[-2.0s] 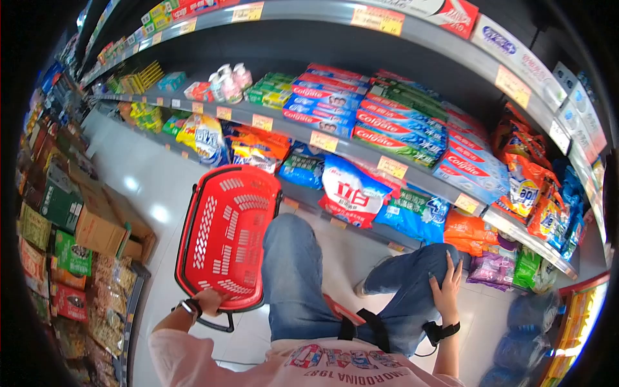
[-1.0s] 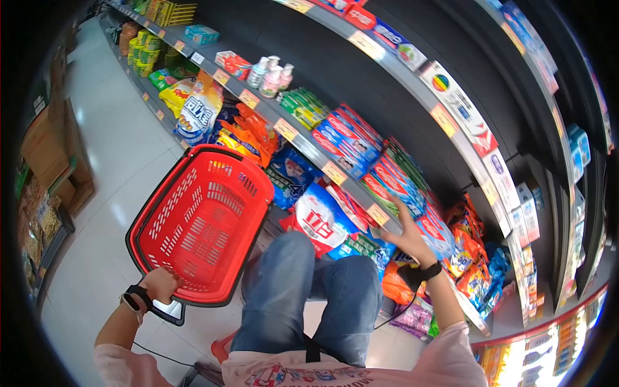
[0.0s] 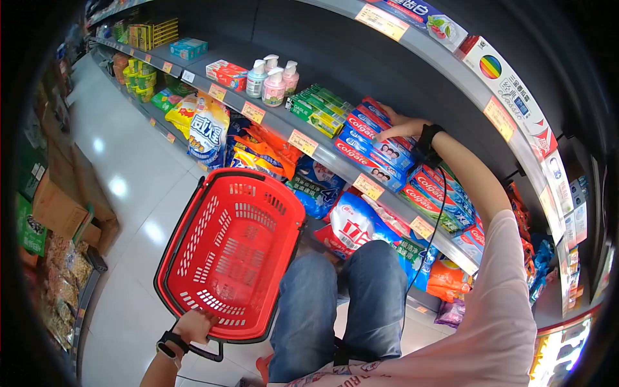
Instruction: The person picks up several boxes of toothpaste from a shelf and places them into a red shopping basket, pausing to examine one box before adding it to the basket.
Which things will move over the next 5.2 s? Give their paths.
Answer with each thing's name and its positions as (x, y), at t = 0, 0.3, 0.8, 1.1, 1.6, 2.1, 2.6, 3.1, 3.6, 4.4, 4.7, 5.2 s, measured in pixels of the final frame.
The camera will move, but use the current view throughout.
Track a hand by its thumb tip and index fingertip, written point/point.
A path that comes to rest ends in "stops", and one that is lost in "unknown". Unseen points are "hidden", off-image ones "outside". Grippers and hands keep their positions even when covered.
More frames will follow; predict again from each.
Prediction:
small bunch of red and blue toothpaste boxes: (381, 128) (380, 129) (374, 134) (374, 138) (367, 154) (343, 184) (231, 256) (227, 274) (234, 292) (243, 296) (242, 297) (247, 301)
left hand: (206, 336)/(213, 321) (208, 335)/(216, 320) (206, 338)/(215, 318) (242, 323)/(237, 293) (365, 163)/(375, 165) (325, 195)/(335, 184) (210, 264)/(221, 249) (211, 266)/(220, 262) (223, 281)/(231, 282) (234, 299)/(223, 299) (235, 301)/(222, 297) (237, 302)/(227, 305)
right hand: (378, 141)/(379, 107) (382, 147)/(383, 107) (378, 154)/(380, 113) (374, 166)/(377, 122) (370, 180)/(371, 125) (342, 225)/(341, 157) (240, 263)/(234, 224) (232, 275)/(226, 264) (236, 289)/(234, 279) (244, 290)/(243, 283) (249, 286)/(248, 283) (250, 290)/(251, 284)

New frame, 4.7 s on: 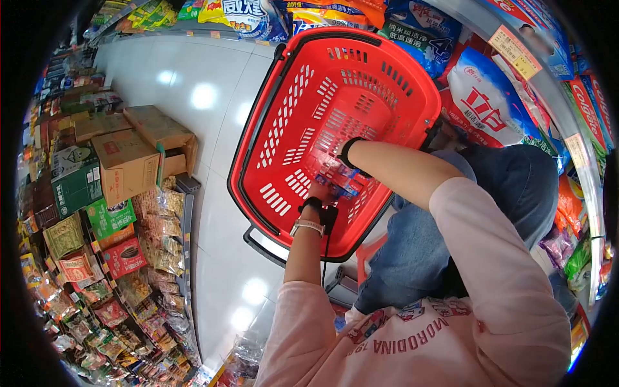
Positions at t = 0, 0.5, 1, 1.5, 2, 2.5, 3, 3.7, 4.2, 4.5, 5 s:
small bunch of red and blue toothpaste boxes: (342, 178) (346, 187) (350, 188) (343, 184) (351, 179) (348, 177) (346, 183) (348, 184) (344, 189) (347, 187) (349, 184)
red and blue toothpaste box: hidden hidden hidden hidden hidden (364, 151) (365, 133) stops
left hand: (334, 186)/(319, 181) (336, 187)/(327, 189) (340, 180)/(344, 188) (330, 174)/(327, 169) (349, 178)/(354, 183) (335, 182)/(338, 183) (344, 176)/(344, 175) (343, 176)/(340, 183) (341, 182)/(337, 181) (348, 179)/(340, 180) (354, 168)/(353, 170)
right hand: (350, 167)/(349, 161) (345, 182)/(347, 172) (338, 182)/(341, 171) (326, 169)/(330, 160) (366, 154)/(354, 134) (410, 159)/(391, 143) (414, 165)/(396, 150) (410, 163)/(393, 151) (407, 165)/(392, 152) stops

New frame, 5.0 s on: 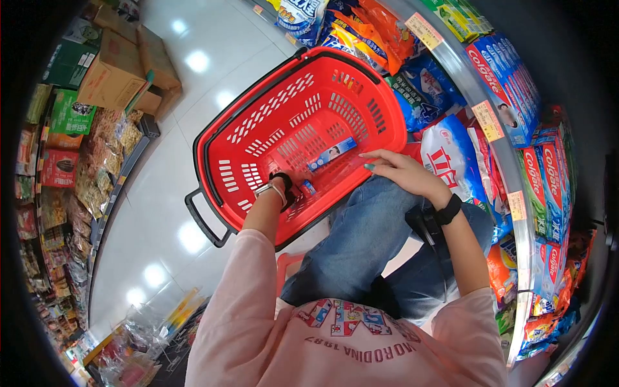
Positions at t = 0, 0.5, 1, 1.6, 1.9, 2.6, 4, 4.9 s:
small bunch of red and blue toothpaste boxes: (300, 190) (275, 167) (279, 166) (282, 172) stops
red and blue toothpaste box: (332, 154) (332, 154) (332, 154) (311, 149) (298, 160) stops
left hand: (311, 176)/(308, 179) (297, 167)/(272, 163) (321, 166)/(301, 143) (309, 152)/(316, 140) (300, 163)/(304, 158) (419, 127)/(439, 108) (495, 148)/(488, 86) (492, 146)/(490, 87)
right hand: (374, 169)/(364, 158) (373, 165)/(367, 153) (381, 166)/(375, 155) (381, 162)/(377, 151) (379, 165)/(372, 150) (533, 81)/(531, 63) (516, 41)/(510, 59) (534, 44)/(519, 55)

